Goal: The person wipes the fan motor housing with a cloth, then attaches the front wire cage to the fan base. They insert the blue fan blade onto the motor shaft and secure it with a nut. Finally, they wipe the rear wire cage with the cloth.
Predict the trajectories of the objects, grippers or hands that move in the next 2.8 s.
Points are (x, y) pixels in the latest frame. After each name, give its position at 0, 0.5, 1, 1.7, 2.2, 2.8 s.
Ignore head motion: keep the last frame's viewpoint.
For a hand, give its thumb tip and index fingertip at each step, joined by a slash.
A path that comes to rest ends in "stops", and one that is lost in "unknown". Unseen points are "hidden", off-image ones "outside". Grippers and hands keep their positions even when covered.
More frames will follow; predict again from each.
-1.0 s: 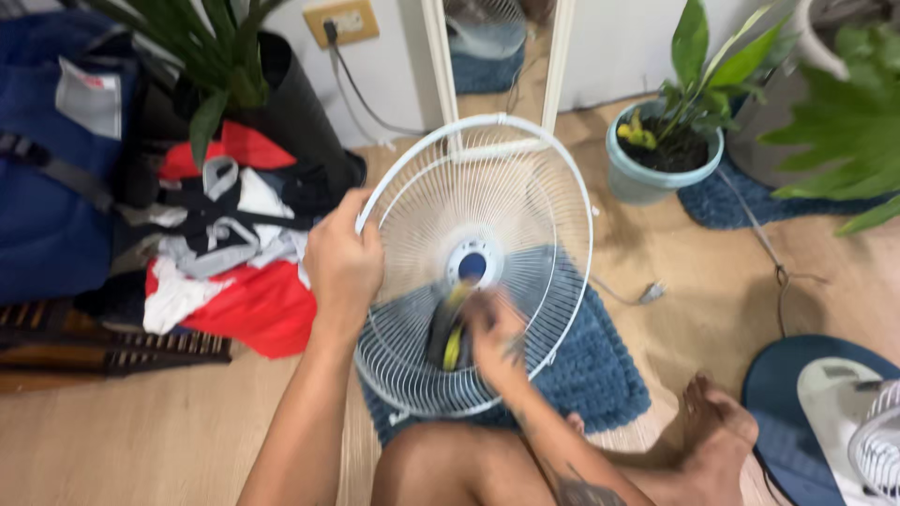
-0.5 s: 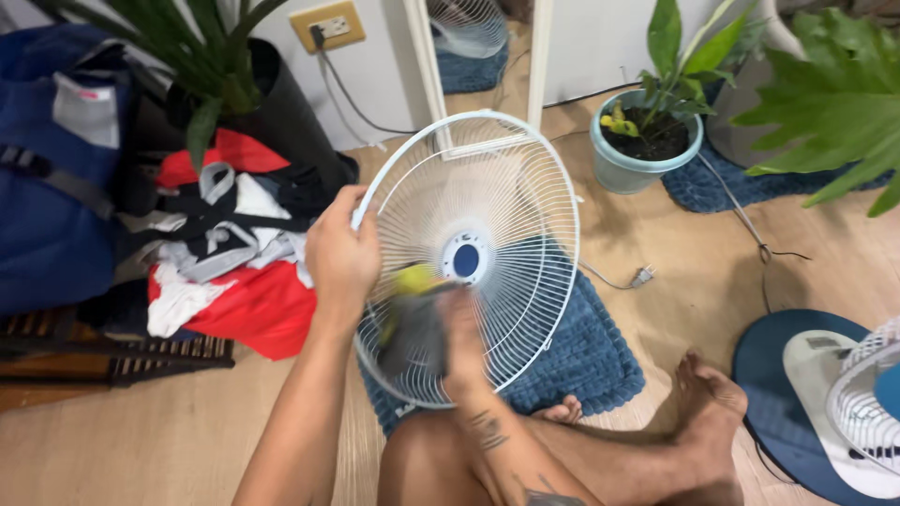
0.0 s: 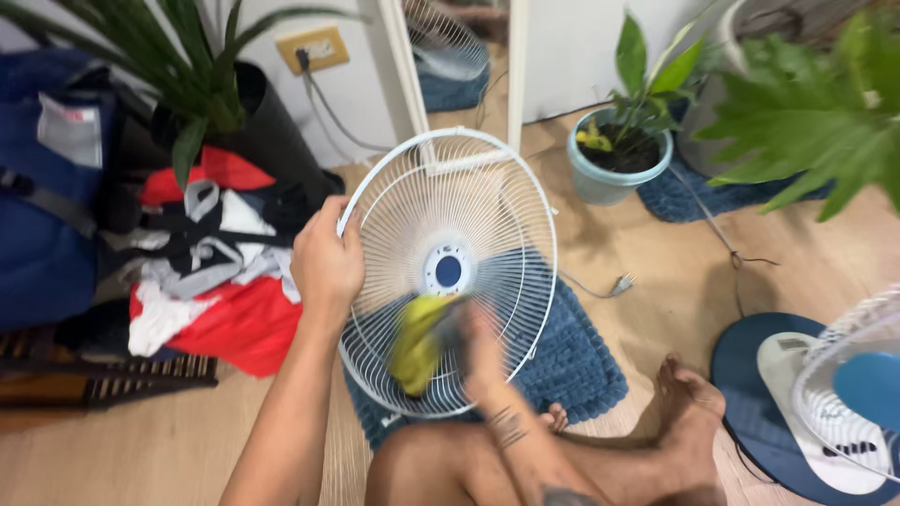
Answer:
white wire fan cage: (449, 271) (450, 251) (457, 266) (458, 273) (436, 249) (401, 250)
gray and yellow cloth: (426, 342) (529, 227) (447, 311) (452, 340) (508, 330) outside
left hand: (355, 206)/(351, 197) (354, 210)/(351, 202) (368, 205)/(360, 196) (362, 219)/(358, 212) (311, 200)/(300, 190) (124, 382)/(116, 385)
right hand: (476, 302)/(463, 295) (536, 245)/(538, 230) (441, 312)/(444, 289) (505, 308)/(482, 305) (544, 308)/(528, 309) outside/(642, 149)

